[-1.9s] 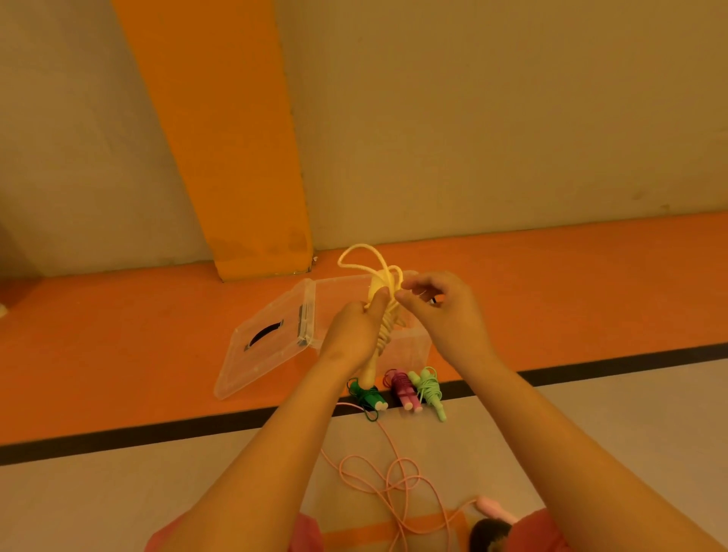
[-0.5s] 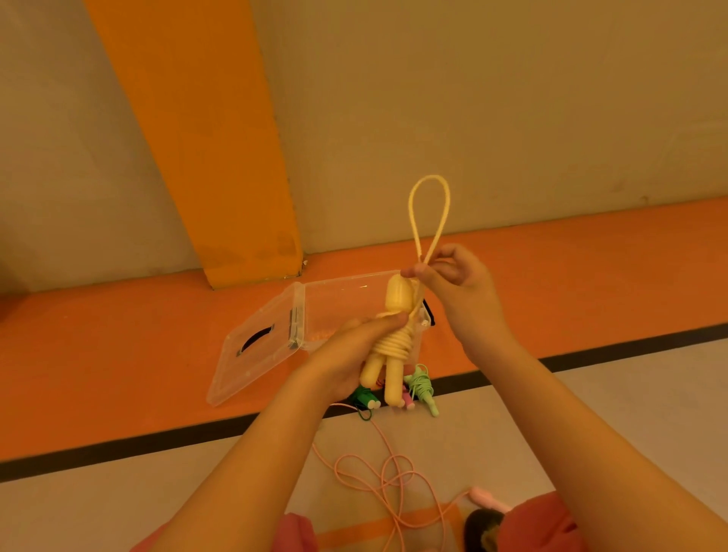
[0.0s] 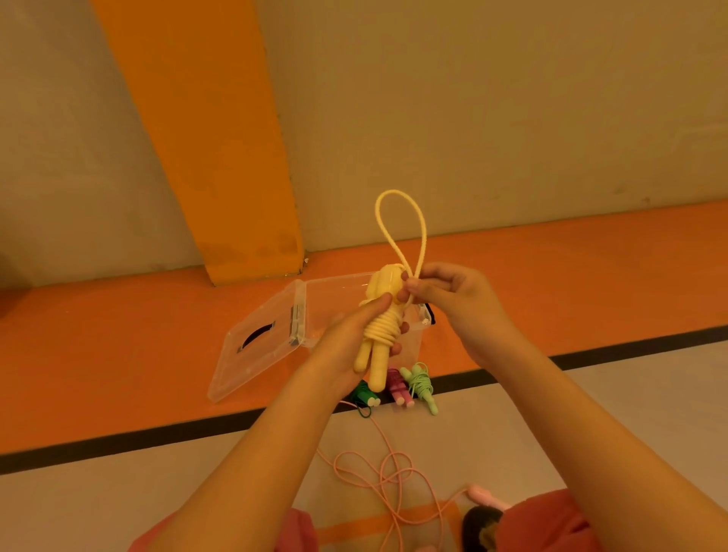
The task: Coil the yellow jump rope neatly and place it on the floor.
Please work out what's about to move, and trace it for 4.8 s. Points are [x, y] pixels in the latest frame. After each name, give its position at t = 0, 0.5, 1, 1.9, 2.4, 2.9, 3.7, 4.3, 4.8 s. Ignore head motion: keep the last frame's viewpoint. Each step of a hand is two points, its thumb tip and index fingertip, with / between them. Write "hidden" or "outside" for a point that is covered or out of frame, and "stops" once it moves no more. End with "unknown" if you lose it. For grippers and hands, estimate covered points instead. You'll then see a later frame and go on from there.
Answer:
yellow jump rope: [384, 321] [378, 329] [378, 318] [390, 316] [388, 321] [387, 318] [387, 296] [387, 291] [390, 288]
left hand: [395, 298]/[404, 301] [391, 310]/[377, 320] [397, 311]/[375, 307] [384, 300]/[384, 290] [391, 307]/[389, 296] [392, 304]/[389, 292] [381, 285]/[385, 283] [380, 277]/[380, 275] [392, 278]/[384, 278]
right hand: [406, 281]/[398, 280] [425, 251]/[402, 242] [433, 240]/[431, 256] [405, 286]/[403, 279] [394, 309]/[395, 293] [393, 306]/[401, 287] [383, 293]/[389, 279] [387, 273]/[393, 260] [395, 271]/[400, 274]

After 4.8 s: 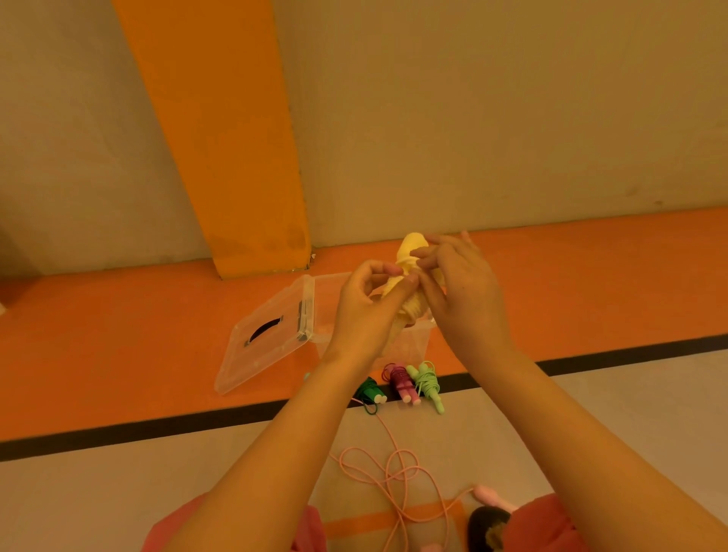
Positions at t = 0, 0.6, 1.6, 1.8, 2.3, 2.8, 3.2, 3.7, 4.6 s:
yellow jump rope: [409, 285] [368, 283] [400, 308] [399, 305] [393, 295] [397, 288] [397, 283] [394, 276] [426, 312]
left hand: [412, 275]/[404, 274] [359, 273]/[352, 271] [407, 296]/[407, 287] [395, 286]/[401, 273] [396, 277]/[389, 273] [382, 265]/[399, 259] [382, 254]/[384, 259] [398, 273]/[389, 258] [415, 292]/[417, 284]
right hand: [416, 268]/[420, 271] [393, 279]/[394, 283] [420, 271]/[409, 250] [428, 278]/[439, 257] [412, 283]/[413, 292] [409, 269]/[427, 263] [414, 261]/[411, 262] [397, 268]/[392, 251] [417, 281]/[417, 258]

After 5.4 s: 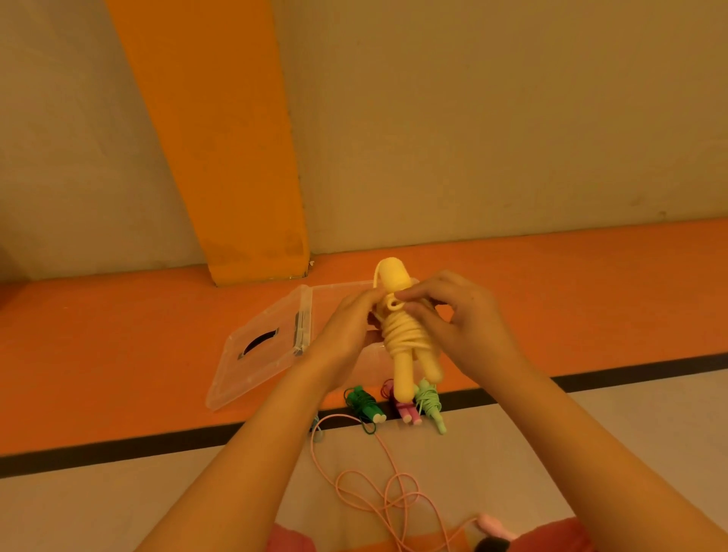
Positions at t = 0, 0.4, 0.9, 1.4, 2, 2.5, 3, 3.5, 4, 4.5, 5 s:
yellow jump rope: [404, 328] [405, 331] [400, 341] [402, 351] [406, 350] [403, 339] [404, 321] [418, 316] [416, 333] [387, 314] [379, 318]
left hand: [385, 292]/[402, 300] [397, 304]/[397, 310] [394, 315]/[385, 314] [397, 316]/[393, 315] [390, 327]/[389, 331] [393, 307]/[392, 315] [380, 301]/[381, 312] [398, 309]/[406, 305] [394, 320]/[386, 304] [384, 309]/[373, 291] [379, 312]/[363, 292]
right hand: [406, 302]/[396, 294] [404, 311]/[409, 309] [403, 319]/[404, 319] [405, 332]/[406, 328] [403, 330]/[411, 330] [401, 327]/[410, 328] [381, 320]/[403, 287] [413, 308]/[424, 275] [415, 315]/[427, 293] [402, 312]/[402, 293] [387, 319]/[390, 303]

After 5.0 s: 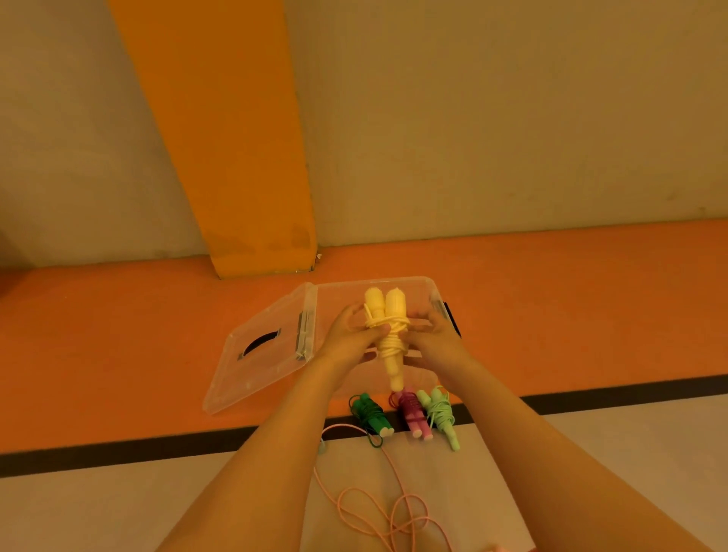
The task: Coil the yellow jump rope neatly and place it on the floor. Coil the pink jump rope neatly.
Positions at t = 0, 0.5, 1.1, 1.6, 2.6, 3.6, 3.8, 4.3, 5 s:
yellow jump rope: [390, 333] [361, 362] [343, 402] [340, 411] [358, 442] stops
pink jump rope: [392, 516] [392, 516] [392, 516] [392, 516] [392, 516] [411, 504] [418, 499] [388, 389] [394, 330]
left hand: [391, 327]/[373, 301] [364, 374]/[357, 352] [341, 427]/[346, 415] [341, 424]/[340, 414] outside [402, 512]/[401, 494] [407, 495]/[403, 503] [391, 391]/[403, 387] [430, 348]/[444, 337]
right hand: [400, 334]/[404, 315] [371, 368]/[370, 358] [356, 417]/[354, 406] [354, 425]/[346, 413] outside [490, 530]/[499, 529] [449, 499]/[453, 488] [397, 371]/[399, 373] [419, 270]/[408, 251]

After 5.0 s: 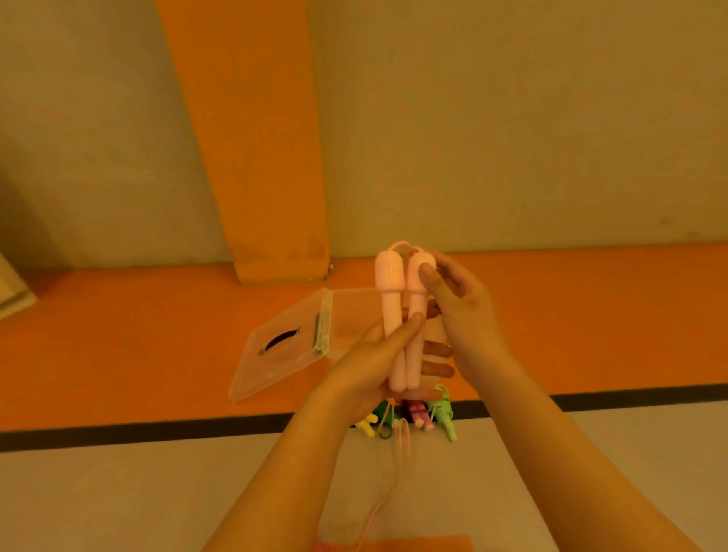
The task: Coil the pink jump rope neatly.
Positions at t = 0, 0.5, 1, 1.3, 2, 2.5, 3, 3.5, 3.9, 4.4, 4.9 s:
pink jump rope: [404, 313] [408, 319] [420, 325] [410, 309] [373, 266] [365, 247] [359, 253] [317, 267] [353, 280] [407, 304] [359, 268]
left hand: [430, 315]/[440, 312] [420, 346]/[419, 327] [449, 337]/[450, 337] [437, 318]/[442, 310] [397, 265]/[395, 265] [392, 251]/[389, 254] [387, 256]/[387, 262] [346, 277]/[344, 282] [380, 303]/[373, 298] [426, 326]/[437, 321] [392, 289]/[394, 286]
right hand: [424, 265]/[417, 252] [438, 281]/[429, 275] [441, 283]/[446, 283] [431, 257]/[435, 249] [417, 270]/[407, 285] [433, 235]/[421, 246] [410, 265]/[377, 285] [430, 320]/[427, 338] [397, 327]/[420, 285] [443, 260]/[426, 244] [413, 303]/[397, 325]

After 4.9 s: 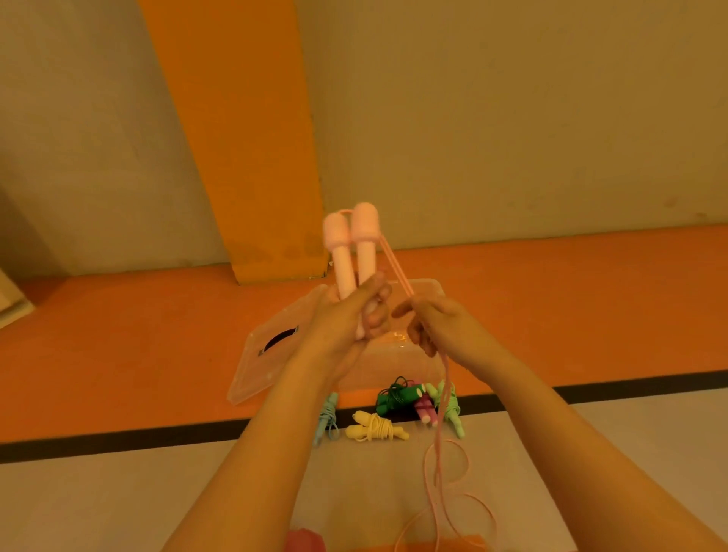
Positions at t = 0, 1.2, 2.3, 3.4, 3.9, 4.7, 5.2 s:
pink jump rope: [356, 262] [393, 310] [464, 359] [392, 293] [357, 288] [453, 394] [441, 354]
left hand: [386, 277]/[389, 275] [421, 354]/[402, 298] [457, 415]/[462, 389] [407, 312]/[396, 300] [380, 309]/[361, 291] [445, 409]/[437, 422] [424, 393]/[430, 389]
right hand: [411, 293]/[394, 317] [416, 314]/[409, 307] [480, 333]/[466, 328] [444, 343]/[437, 344] [441, 329]/[442, 336] [436, 359]/[438, 355] [487, 322]/[482, 338]

